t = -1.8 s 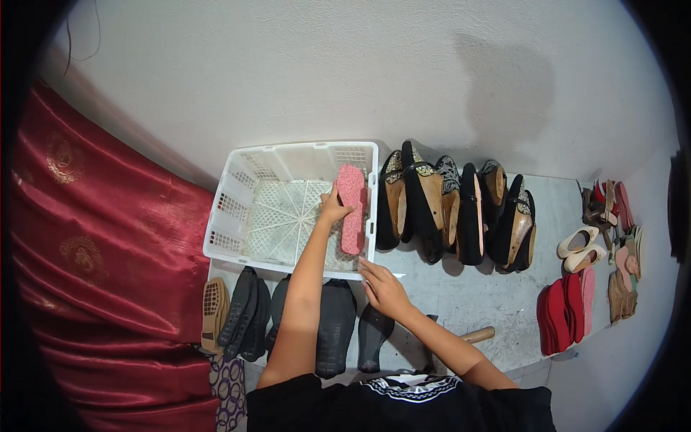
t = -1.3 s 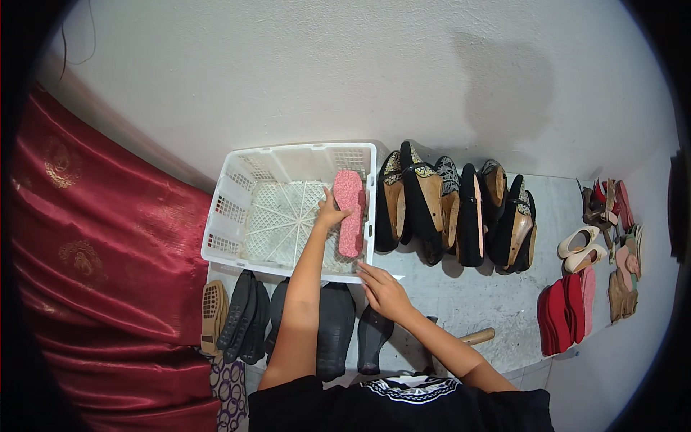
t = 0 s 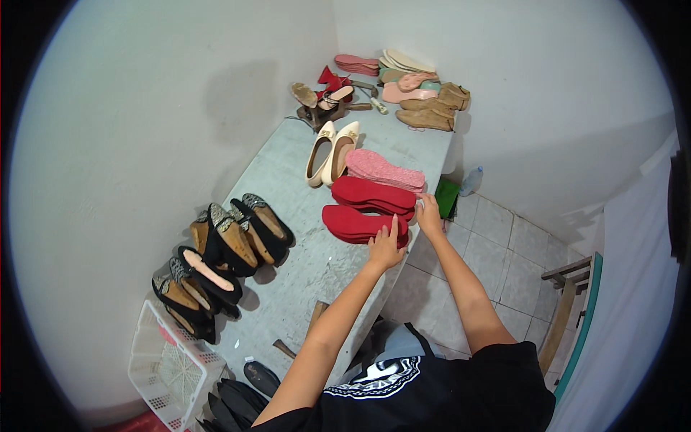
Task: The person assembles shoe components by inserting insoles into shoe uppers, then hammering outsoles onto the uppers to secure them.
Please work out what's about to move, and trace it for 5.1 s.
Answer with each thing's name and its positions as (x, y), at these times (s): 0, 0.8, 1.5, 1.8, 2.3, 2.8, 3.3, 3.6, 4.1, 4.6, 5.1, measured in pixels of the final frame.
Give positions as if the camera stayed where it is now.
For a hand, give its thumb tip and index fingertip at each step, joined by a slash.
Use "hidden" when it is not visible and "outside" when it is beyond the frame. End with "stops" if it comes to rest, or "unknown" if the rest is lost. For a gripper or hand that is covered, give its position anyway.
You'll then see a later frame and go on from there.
pink patterned insole: (383, 170) (378, 169) (278, 311) (279, 363) (288, 372) (284, 360) (259, 350) (251, 353) (252, 374) (261, 405) (261, 404)
black outsole: (262, 379) (262, 379) (262, 379) (271, 381) (270, 381) (268, 377) (250, 380) (244, 387) (244, 398) hidden hidden
left hand: (403, 251)/(393, 216) (394, 239)/(370, 212) (286, 373)/(270, 375) (292, 388)/(273, 397) (295, 389)/(271, 394) (286, 380)/(274, 375) (264, 393)/(253, 378) (266, 393)/(255, 375) (253, 420)/(248, 385) outside/(218, 403) (243, 431)/(215, 411)
right hand: (419, 205)/(419, 193) (407, 187)/(408, 158) (313, 352)/(303, 340) (318, 389)/(313, 369) (326, 394)/(326, 376) (320, 388)/(316, 370) (304, 391)/(291, 369) (298, 392)/(283, 371) (306, 391)/(281, 373) (316, 396)/(284, 383) (318, 392)/(287, 380)

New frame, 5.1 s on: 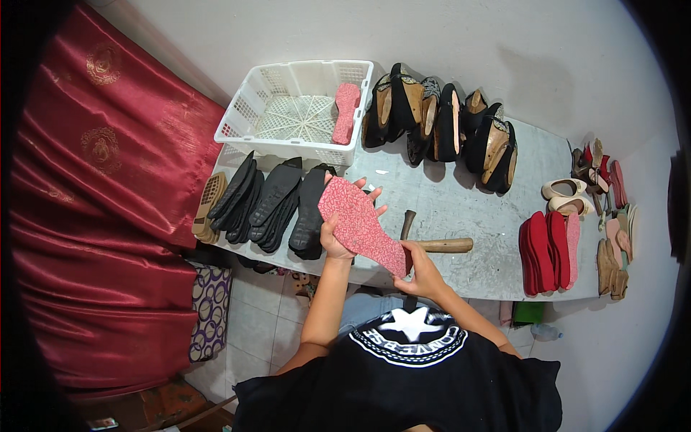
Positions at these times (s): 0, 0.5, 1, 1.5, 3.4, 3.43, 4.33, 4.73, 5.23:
pink patterned insole: (362, 225) (361, 227) (362, 228) (369, 221) (371, 261) (370, 262) (324, 204) (338, 203) (348, 194)
black outsole: hidden hidden hidden (354, 218) (360, 230) (358, 231) (361, 232) (369, 230) (378, 227)
wooden-handled hammer: (433, 246) (433, 246) (433, 246) (433, 246) (431, 244) (431, 243) (408, 259) (407, 256) (415, 265)
left hand: (334, 219)/(331, 174) (326, 218)/(342, 180) (321, 213)/(337, 182) (325, 193)/(347, 173) (317, 212)/(330, 187) (314, 214)/(330, 187) (316, 219)/(342, 186) (321, 218)/(353, 186) (327, 216)/(363, 183)
right hand: (395, 278)/(401, 242) (391, 278)/(399, 243) (391, 279)/(400, 246) (392, 275)/(397, 249) (412, 252)/(411, 237) (412, 252)/(411, 237) (384, 265)/(386, 247) (385, 259)/(388, 241) (391, 264)/(393, 246)

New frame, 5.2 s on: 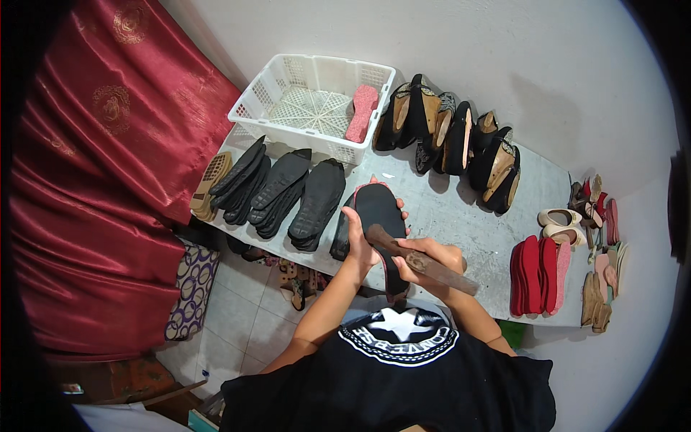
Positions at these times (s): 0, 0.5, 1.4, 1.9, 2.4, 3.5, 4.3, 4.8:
pink patterned insole: (360, 189) (366, 188) (366, 189) (363, 190) (364, 195) (368, 175) (309, 163) (329, 154)
black outsole: (384, 225) (389, 226) (390, 234) (391, 237) (391, 239) (386, 226) (360, 204) (361, 205)
wooden-handled hammer: (421, 262) (413, 242) (426, 223) (441, 236) (446, 250) (445, 271) (434, 278) (429, 274)
left hand: (336, 206)/(375, 181) (341, 205)/(378, 183) (344, 205)/(380, 183) (344, 205)/(387, 182) (348, 207)/(390, 188) (363, 203)/(387, 189) (316, 183)/(344, 162) (302, 190)/(347, 163)
right hand: (395, 261)/(400, 243) (390, 242)/(396, 223) (410, 218)/(418, 205) (416, 228)/(427, 215) (425, 244)/(437, 230) (426, 271)/(435, 258) (412, 277)/(423, 261) (403, 270)/(414, 255)

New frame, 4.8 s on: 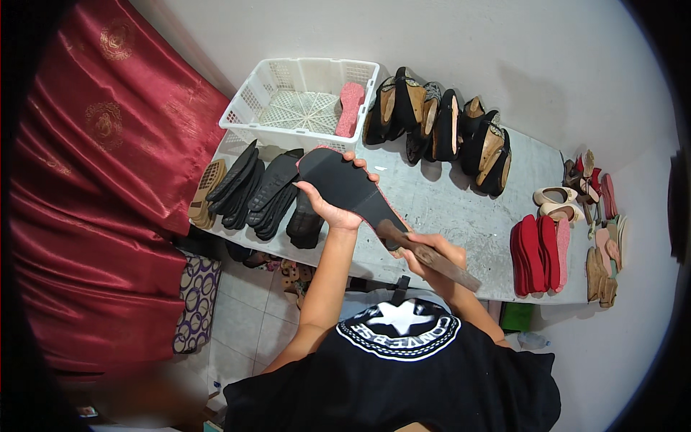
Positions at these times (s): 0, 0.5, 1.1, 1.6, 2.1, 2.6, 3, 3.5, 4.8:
pink patterned insole: (318, 148) (338, 151) (361, 161) (368, 170) (367, 174) (336, 158) (333, 171) (377, 240) (364, 220)
black outsole: (354, 194) (365, 196) (378, 202) (383, 219) (382, 223) (367, 202) (365, 206) (382, 239) hidden
wooden-handled hammer: (428, 256) (424, 247) (417, 233) (414, 227) (424, 224) (422, 249) (425, 257) (427, 268) (417, 248)
left hand: (295, 185)/(337, 155) (311, 187)/(361, 157) (334, 189)/(379, 164) (338, 196)/(392, 180) (336, 198)/(380, 177) (317, 184)/(363, 163) (327, 190)/(350, 173) (354, 200)/(330, 202) (357, 210)/(345, 205)
right hand: (401, 254)/(411, 237) (397, 245)/(407, 226) (397, 233)/(411, 215) (396, 230)/(408, 211) (404, 224)/(416, 207) (400, 251)/(412, 236) (405, 257)/(414, 246) (404, 270)/(411, 259) (392, 244)/(400, 240)

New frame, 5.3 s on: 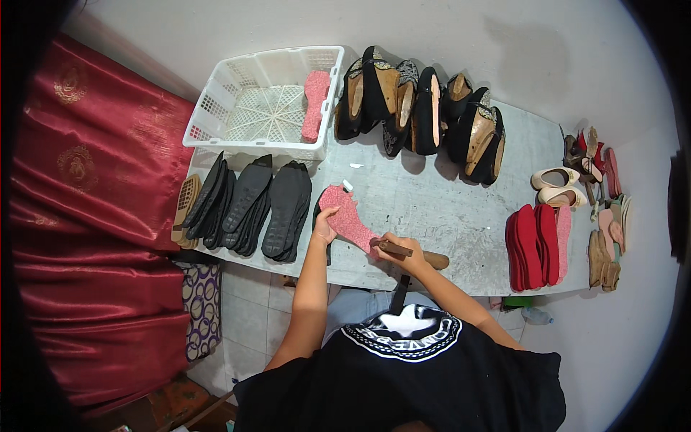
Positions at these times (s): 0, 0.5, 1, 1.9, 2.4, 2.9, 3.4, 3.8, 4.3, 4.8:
pink patterned insole: (348, 220) (347, 219) (351, 222) (358, 239) (341, 229) (333, 224) (328, 222) (327, 223) (326, 217) (307, 167)
wooden-handled hammer: (403, 251) (399, 246) (388, 257) (400, 250) (397, 283) (422, 270) (418, 229) stops
left hand: (337, 207)/(345, 193) (305, 201)/(340, 187) (310, 203)/(357, 193) (303, 203)/(352, 192) (270, 214)/(319, 186) (261, 211)/(306, 183) (264, 206)/(309, 182) (263, 208)/(306, 183) (262, 198)/(308, 177) (309, 188)/(293, 163)
right hand: (377, 251)/(384, 243) (376, 246)/(388, 243) (365, 258)/(377, 247) (375, 243)/(384, 234) (372, 279)/(385, 268) (401, 265)/(411, 256) (401, 229)/(403, 208) (403, 236)/(392, 220) (362, 235)/(359, 235) (327, 200)/(323, 197)

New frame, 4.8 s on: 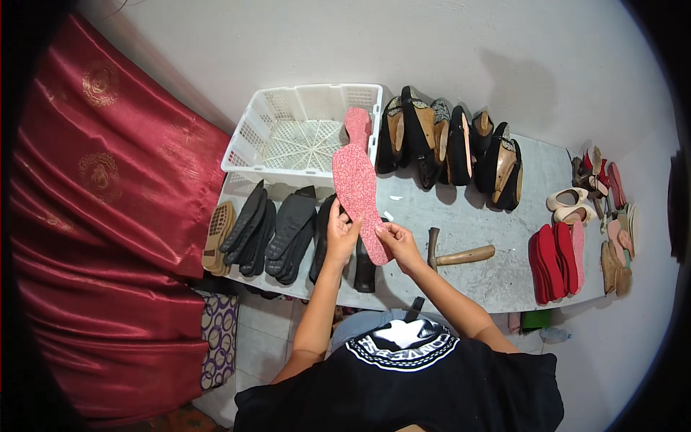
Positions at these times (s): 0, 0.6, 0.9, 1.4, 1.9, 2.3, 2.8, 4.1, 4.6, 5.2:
pink patterned insole: (360, 199) (328, 133) (335, 153) (334, 160) (335, 160) (334, 163) (336, 162) (349, 144) (349, 144) hidden
left hand: (363, 217)/(345, 194) (322, 139)/(313, 124) (329, 157)/(324, 141) (330, 162)/(325, 148) (333, 162)/(332, 146) (327, 166)/(325, 148) (332, 165)/(332, 147) (498, 246)/(520, 219) (528, 306)/(560, 280) (525, 305)/(560, 285)
right hand: (378, 229)/(373, 227) (362, 189)/(364, 174) (358, 178)/(360, 162) (357, 181)/(356, 164) (358, 182)/(357, 164) (356, 182)/(355, 164) (358, 182)/(357, 165) (517, 263)/(526, 253) (565, 300)/(573, 294) (564, 284)/(573, 274)

